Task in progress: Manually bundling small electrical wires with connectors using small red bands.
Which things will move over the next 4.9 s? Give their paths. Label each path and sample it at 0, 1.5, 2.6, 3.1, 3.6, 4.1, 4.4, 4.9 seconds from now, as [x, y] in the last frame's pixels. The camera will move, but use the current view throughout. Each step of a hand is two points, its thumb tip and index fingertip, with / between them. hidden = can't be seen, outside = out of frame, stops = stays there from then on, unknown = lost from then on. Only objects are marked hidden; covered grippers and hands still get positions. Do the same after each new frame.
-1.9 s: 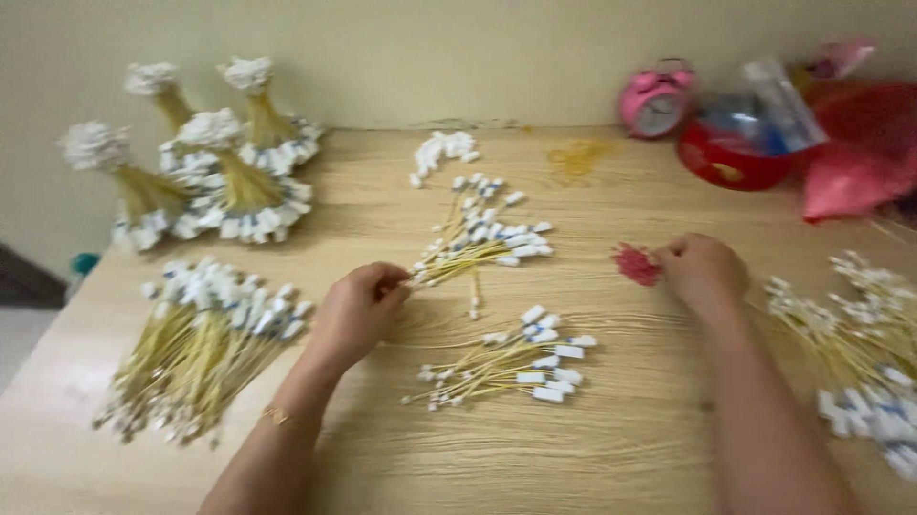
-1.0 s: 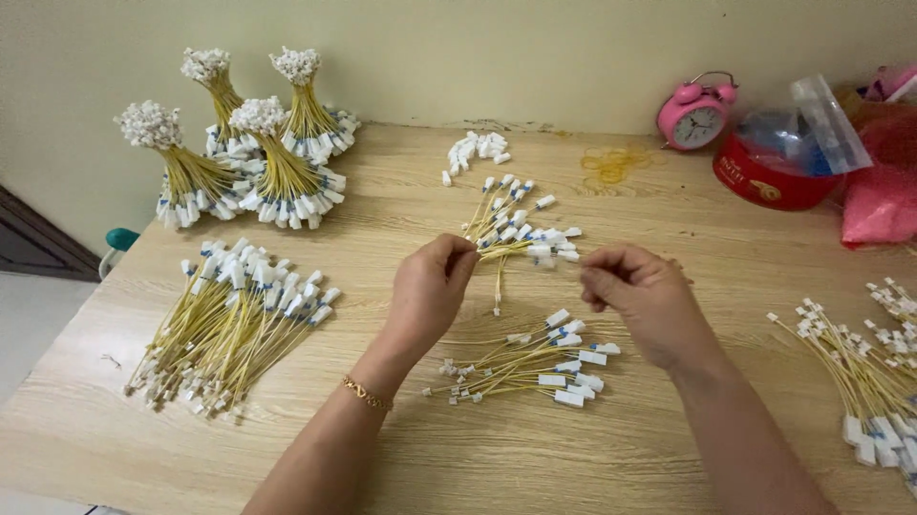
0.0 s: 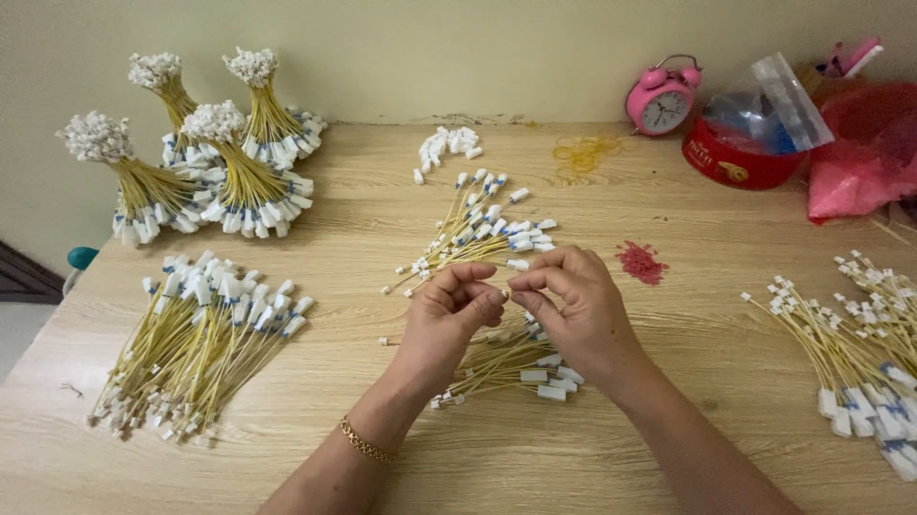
yellow wire with white connectors: [502, 283] [515, 329] hidden hidden hidden hidden hidden hidden
yellow wire with white connectors: hidden hidden hidden [487, 254] [489, 254] [475, 258] [464, 270] [466, 242]
left hand: [495, 293]/[492, 273] [458, 334]/[468, 311] [426, 282]/[417, 276] [438, 267]/[432, 259] [432, 267]/[436, 256] [434, 272]/[437, 260] [419, 249]/[418, 234] [418, 214]/[420, 204]
right hand: [515, 298]/[514, 287] [596, 258]/[590, 247] [665, 285]/[674, 276] [678, 252]/[686, 256] [655, 245]/[648, 239] [533, 300]/[527, 296] [544, 291]/[535, 280] [550, 287]/[537, 278]

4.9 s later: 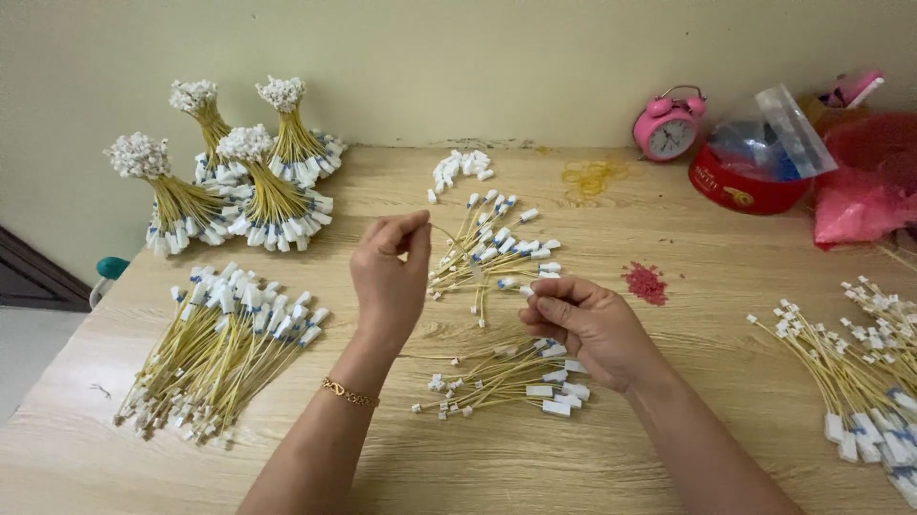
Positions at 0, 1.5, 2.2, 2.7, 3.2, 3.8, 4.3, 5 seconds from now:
yellow wire with white connectors: [470, 253] [514, 298] [517, 301] [520, 303] [516, 302] [500, 338] hidden hidden
yellow wire with white connectors: hidden hidden hidden hidden hidden hidden [465, 298] [495, 289]
left hand: [426, 226]/[427, 216] [507, 307]/[504, 288] [511, 312]/[510, 292] [510, 313]/[510, 291] [501, 312]/[502, 287] [437, 336]/[437, 325] [434, 342]/[416, 334] [457, 289]/[459, 287]
right hand: [550, 299]/[538, 290] [530, 309]/[527, 299] [526, 315]/[522, 305] [528, 319]/[523, 314] [520, 314]/[516, 312] [688, 268]/[695, 268] [690, 257]/[697, 259] [550, 309]/[544, 299]

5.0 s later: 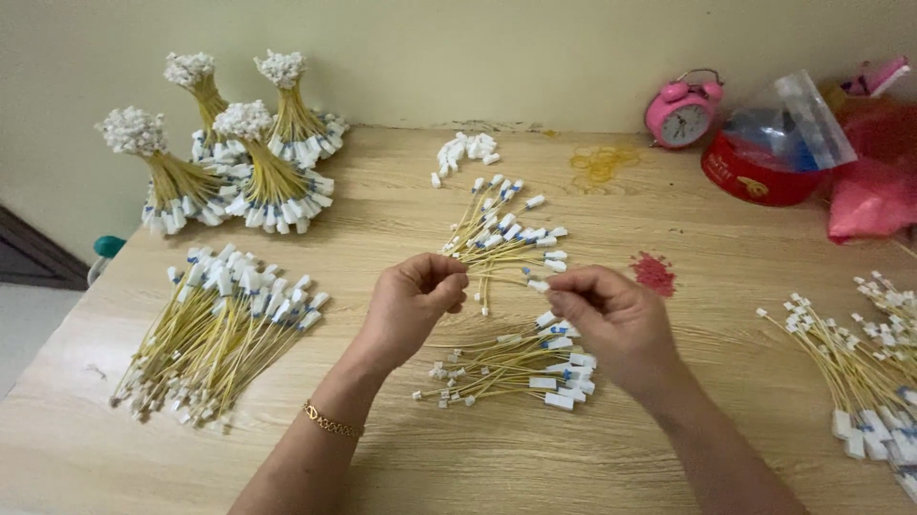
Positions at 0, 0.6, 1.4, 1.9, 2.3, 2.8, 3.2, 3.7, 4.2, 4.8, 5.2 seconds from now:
yellow wire with white connectors: [502, 279] [513, 292] [513, 295] [515, 290] [517, 368] [478, 438] stops
yellow wire with white connectors: hidden hidden hidden hidden [510, 279] [501, 284] [495, 266] [514, 279] [517, 284] [505, 294] [514, 299]
left hand: [462, 278]/[464, 276] [500, 288]/[505, 290] [501, 291]/[497, 277] [506, 289]/[504, 273] [449, 321]/[459, 314] [456, 277]/[455, 272] [442, 257]/[439, 253] [468, 285]/[468, 274] [469, 291]/[472, 286] [479, 287]/[480, 280] [493, 297]/[493, 284]
right hand: [557, 301]/[551, 291] [516, 295]/[513, 290] [515, 302]/[516, 293] [522, 297]/[516, 292] [649, 246]/[643, 236] [702, 279]/[704, 272] [689, 279]/[685, 269] [697, 274]/[689, 266] [684, 278]/[687, 276] [537, 301]/[533, 295] [516, 305]/[513, 299]

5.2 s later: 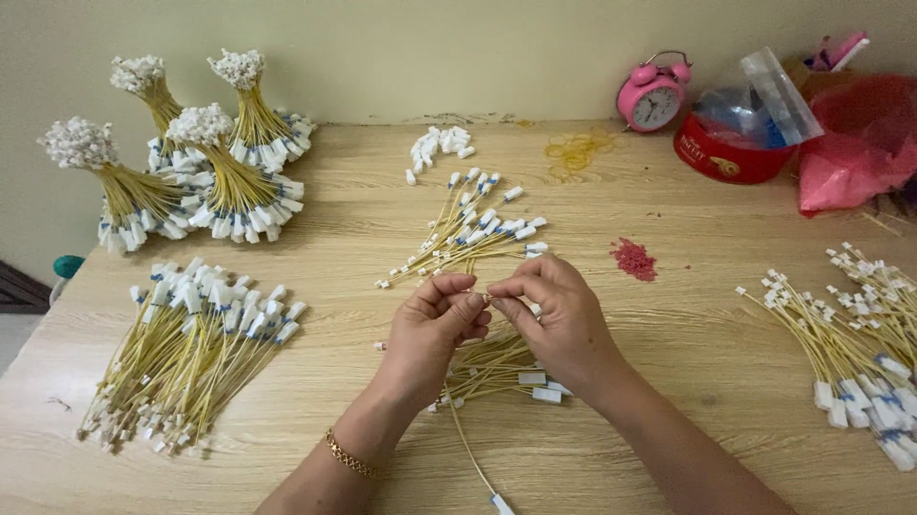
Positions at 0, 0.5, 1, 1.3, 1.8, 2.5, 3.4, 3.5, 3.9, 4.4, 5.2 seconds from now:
yellow wire with white connectors: [494, 298] [496, 303] [498, 304] [483, 305] [496, 321] hidden hidden hidden hidden hidden hidden
yellow wire with white connectors: hidden hidden hidden hidden hidden [483, 254] [501, 299] [504, 301] stops
left hand: [473, 297]/[473, 284] [478, 302]/[477, 284] [479, 302]/[478, 279] [463, 306]/[465, 282] [427, 319]/[427, 315] [440, 277]/[428, 268] [480, 298]/[487, 292] [483, 298]/[490, 293] [487, 305]/[484, 289] [486, 306]/[485, 285] [486, 306]/[486, 282]
right hand: [496, 305]/[493, 298] [498, 308]/[503, 303] [503, 311]/[499, 304] [483, 310]/[481, 310] [695, 268]/[702, 264] [687, 250]/[699, 242] [510, 308]/[506, 301] [507, 309]/[503, 302] stops

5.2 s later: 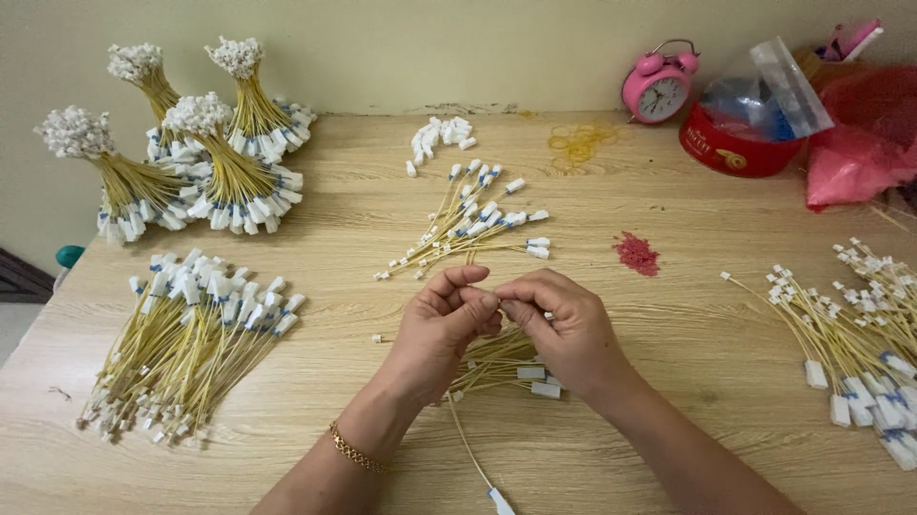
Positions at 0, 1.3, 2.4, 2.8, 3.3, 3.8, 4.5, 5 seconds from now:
yellow wire with white connectors: hidden hidden [470, 246] [477, 248] [439, 285] [447, 302] [453, 302] [456, 301]
left hand: [485, 299]/[485, 274] [396, 288]/[392, 279] [420, 266]/[415, 264] [421, 261]/[421, 254] [419, 277]/[435, 287] [420, 282]/[430, 284] [436, 293]/[430, 277] [437, 299]/[433, 281]
right hand: [505, 308]/[499, 297] [642, 266]/[643, 259] [635, 259]/[630, 254] [590, 263]/[583, 254] [439, 299]/[434, 287] [448, 310]/[442, 299] [454, 314]/[451, 305] [461, 308]/[452, 302]

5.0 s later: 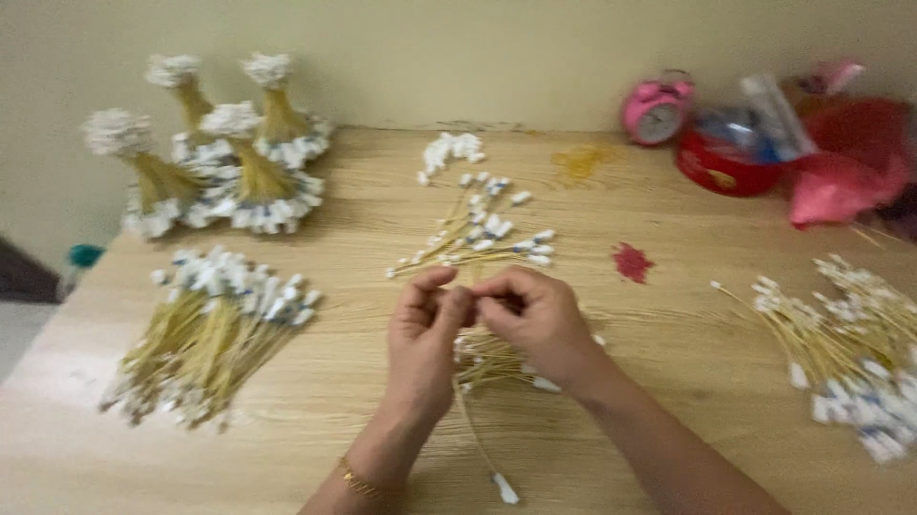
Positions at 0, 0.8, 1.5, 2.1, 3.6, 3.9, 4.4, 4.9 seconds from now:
yellow wire with white connectors: hidden hidden [491, 255] [493, 253] [485, 292] [485, 296] hidden hidden
left hand: [458, 294]/[453, 277] [443, 300]/[437, 294] [451, 266]/[438, 263] [452, 260]/[447, 258] [464, 293]/[466, 266] [471, 297]/[473, 271] [433, 300]/[433, 306] [411, 266]/[404, 256]
right hand: [481, 302]/[473, 296] [614, 280]/[626, 282] [569, 267]/[563, 261] [520, 272]/[507, 265] [491, 304]/[484, 296] [488, 304]/[482, 301] [656, 280]/[661, 282] [645, 273]/[653, 271]

